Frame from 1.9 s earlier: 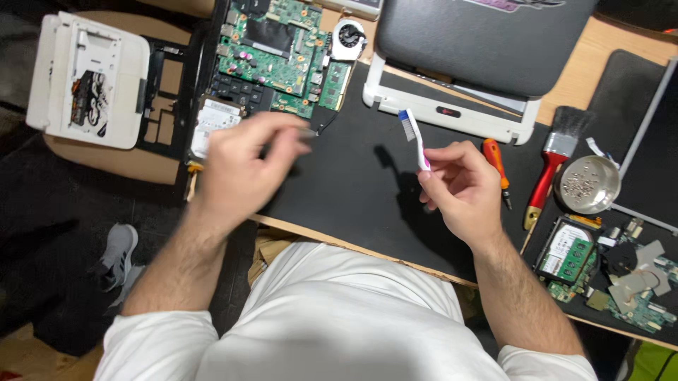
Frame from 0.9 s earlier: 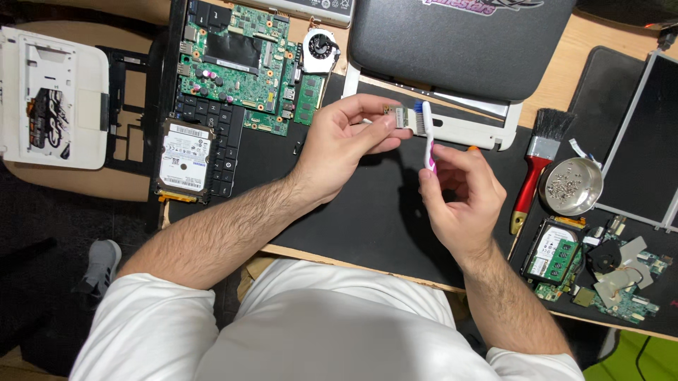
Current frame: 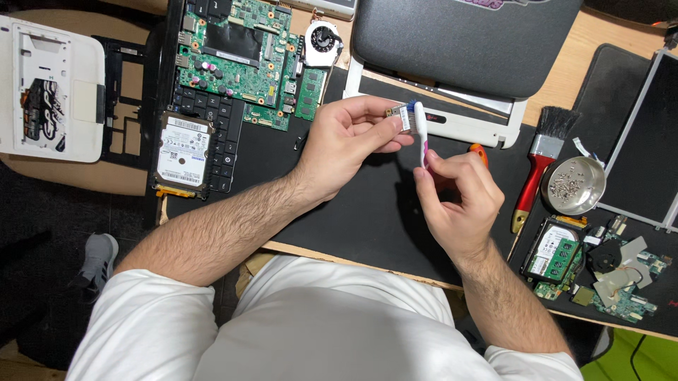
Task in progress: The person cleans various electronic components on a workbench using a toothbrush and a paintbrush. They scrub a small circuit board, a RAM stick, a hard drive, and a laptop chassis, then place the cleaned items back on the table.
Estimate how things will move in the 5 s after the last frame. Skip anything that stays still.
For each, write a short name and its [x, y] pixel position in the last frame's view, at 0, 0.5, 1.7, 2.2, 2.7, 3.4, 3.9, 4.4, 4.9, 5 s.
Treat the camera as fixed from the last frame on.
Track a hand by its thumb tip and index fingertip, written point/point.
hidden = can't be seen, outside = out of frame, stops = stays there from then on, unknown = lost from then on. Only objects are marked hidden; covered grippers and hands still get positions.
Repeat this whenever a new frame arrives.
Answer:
white and pink toothbrush: [425, 155] [421, 151] [426, 157] [426, 155] [423, 156] [442, 152] [426, 156] [425, 153] stops
small wireless circuit card: [400, 119] [400, 126] [397, 121] [399, 122] [399, 122] [416, 132] [402, 123] [401, 119] [405, 129] [395, 108]
left hand: [400, 123]/[403, 110] [403, 127]/[406, 116] [396, 123]/[401, 113] [400, 125]/[404, 114] [398, 124]/[405, 115] [408, 130]/[415, 119] [403, 126]/[403, 116] [402, 125]/[407, 108] [408, 136]/[409, 125] [395, 117]/[397, 104]
right hand: [418, 164]/[426, 156] [416, 164]/[422, 159] [422, 169]/[428, 171] [421, 167]/[426, 164] [417, 168]/[422, 165] [441, 160]/[451, 149] [421, 165]/[432, 162] [422, 160]/[432, 164] [422, 160]/[432, 169] [418, 161]/[426, 171]

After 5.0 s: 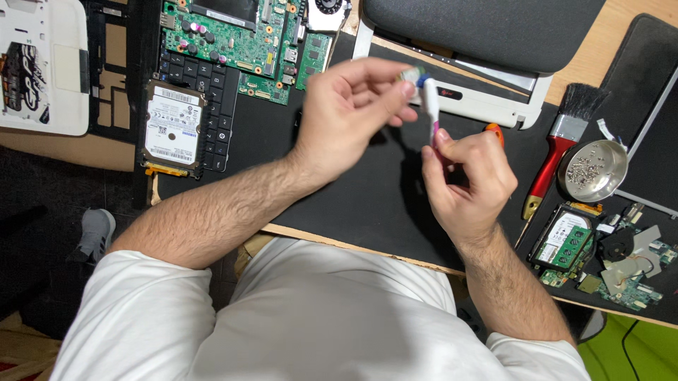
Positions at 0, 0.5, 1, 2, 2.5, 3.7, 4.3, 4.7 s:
white and pink toothbrush: [434, 130] [437, 129] [435, 126] [455, 116] [448, 133] [432, 145] [413, 149] [430, 158]
small wireless circuit card: [410, 80] [413, 91] [412, 93] [427, 116] [348, 155] [248, 109] stops
hard drive with white label: [172, 126] [172, 126] [172, 126] [172, 126] [172, 126] [172, 126] [168, 135] [382, 181]
left hand: [409, 91]/[412, 76] [417, 97]/[414, 87] [415, 98]/[411, 93] [424, 119]/[429, 101] [342, 166]/[354, 162] [155, 111]/[146, 93] [199, 145]/[117, 104] [387, 208]/[385, 137]
right hand: [431, 142]/[439, 153] [434, 141]/[442, 152] [434, 139]/[442, 147] [449, 133]/[459, 124] [443, 145]/[455, 134] [429, 152]/[438, 145] [421, 154]/[419, 142] [417, 183]/[428, 136]

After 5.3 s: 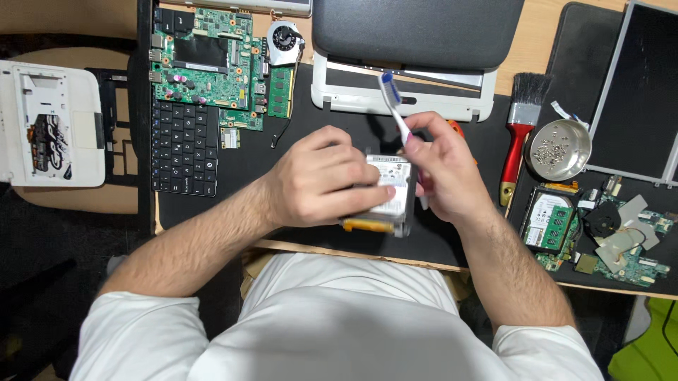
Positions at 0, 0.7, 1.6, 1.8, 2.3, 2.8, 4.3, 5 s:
white and pink toothbrush: [408, 138] [419, 136] [435, 121] [436, 124] [433, 128] [424, 131] [415, 135] [424, 124]
hard drive with white label: [381, 190] [381, 154] [367, 159] [364, 161] [362, 168] [361, 171] [361, 173] [359, 164]
left hand: [375, 192]/[390, 189] [375, 188]/[358, 162] [351, 186]/[395, 132] [354, 185]/[395, 133] [353, 200]/[394, 142] [357, 210]/[391, 142] [357, 208]/[390, 146] [360, 196]/[388, 138]
right hand: [407, 139]/[402, 134] [418, 138]/[423, 127] [418, 132]/[417, 125] [416, 134]/[417, 128] [410, 143]/[411, 141] [398, 147]/[400, 147] [391, 153]/[392, 153] [402, 137]/[404, 139]

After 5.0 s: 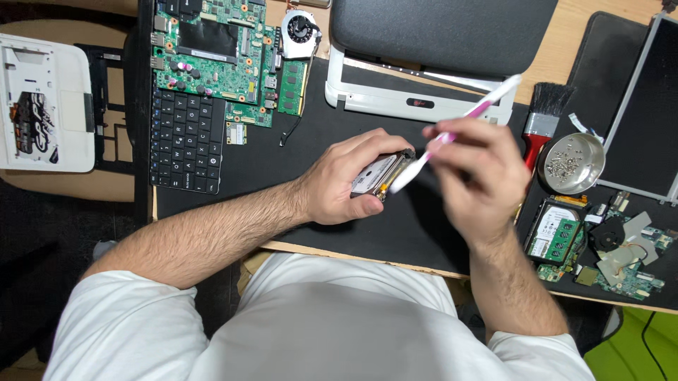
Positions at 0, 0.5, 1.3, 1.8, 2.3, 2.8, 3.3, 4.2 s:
white and pink toothbrush: [451, 135] [453, 132] [448, 132] [449, 131] [441, 148] [432, 147] [442, 149] [386, 182]
hard drive with white label: [380, 174] [380, 173] [379, 173] [379, 173] [382, 174] [380, 177] [383, 176] [366, 147]
left hand: [381, 209]/[411, 146] [382, 206]/[412, 143] [379, 206]/[412, 144] [375, 205]/[409, 143] [372, 201]/[411, 145] [374, 205]/[415, 145] [377, 207]/[411, 146] [330, 184]/[387, 120]
right hand: [426, 148]/[428, 150] [434, 143]/[436, 143] [431, 144]/[432, 144] [432, 142]/[432, 142] [418, 158]/[421, 161] [408, 159]/[411, 160] [417, 160]/[418, 162] [375, 189]/[376, 179]

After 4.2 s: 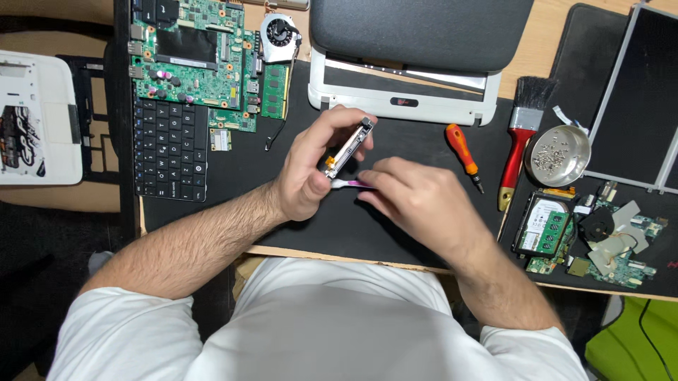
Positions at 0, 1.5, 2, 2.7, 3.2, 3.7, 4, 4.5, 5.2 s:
white and pink toothbrush: [366, 184] [387, 183] stops
hard drive with white label: [349, 148] [354, 154] [359, 159] [363, 163] [361, 163] [363, 159] [365, 161] [364, 160] [364, 172]
red-handled paintbrush: [521, 138] [512, 167] [489, 136] [501, 173] [496, 164] [489, 176] [481, 186] [480, 187] [572, 138]
left hand: [312, 187]/[370, 120] [344, 186]/[378, 122] [354, 189]/[383, 127] [355, 199]/[388, 134] [358, 200]/[386, 133] [355, 191]/[384, 130] [359, 196]/[387, 133] [356, 193]/[385, 130] [364, 212]/[385, 139]
right hand: [363, 189]/[364, 179] [556, 162]/[622, 139] [521, 131]/[581, 141] [551, 174]/[597, 168] [540, 166]/[598, 172] [532, 175]/[592, 182] [528, 187]/[577, 177] [528, 189]/[580, 180] [608, 195]/[635, 194]

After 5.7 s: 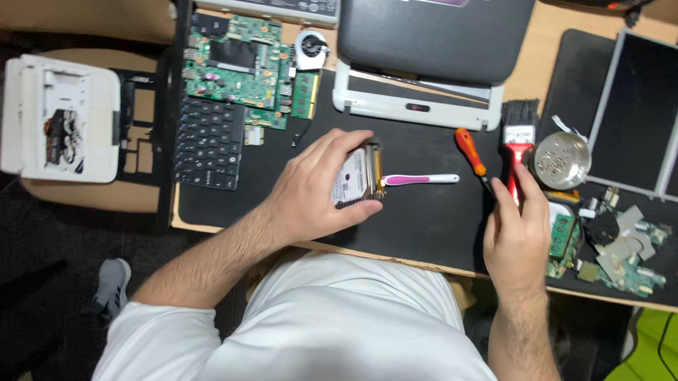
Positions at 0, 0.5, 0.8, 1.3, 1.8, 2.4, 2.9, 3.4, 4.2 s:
white and pink toothbrush: [405, 180] [405, 180] [405, 180] [397, 180] [478, 181] [511, 156] [532, 160] stops
hard drive with white label: [357, 176] [218, 140] [212, 143] [213, 154] stops
orange screwdriver: [472, 158] [472, 158] [472, 158] [472, 158] [472, 158] [471, 171] [487, 181] [518, 187] [521, 189]
left hand: [379, 203]/[366, 135] [252, 146]/[190, 121] [244, 141]/[183, 129] [344, 185]/[340, 153] [401, 175]/[406, 144] [483, 158]/[476, 161] [510, 167]/[500, 170] [490, 204]/[516, 168] [489, 218]/[511, 175]
right hand: [506, 205]/[497, 180] [470, 199]/[467, 193] [451, 203]/[461, 198] [412, 189]/[404, 176] [479, 194]/[483, 187] [504, 174]/[511, 163] [496, 185]/[506, 181] [532, 207]/[540, 201] [531, 210]/[543, 201]

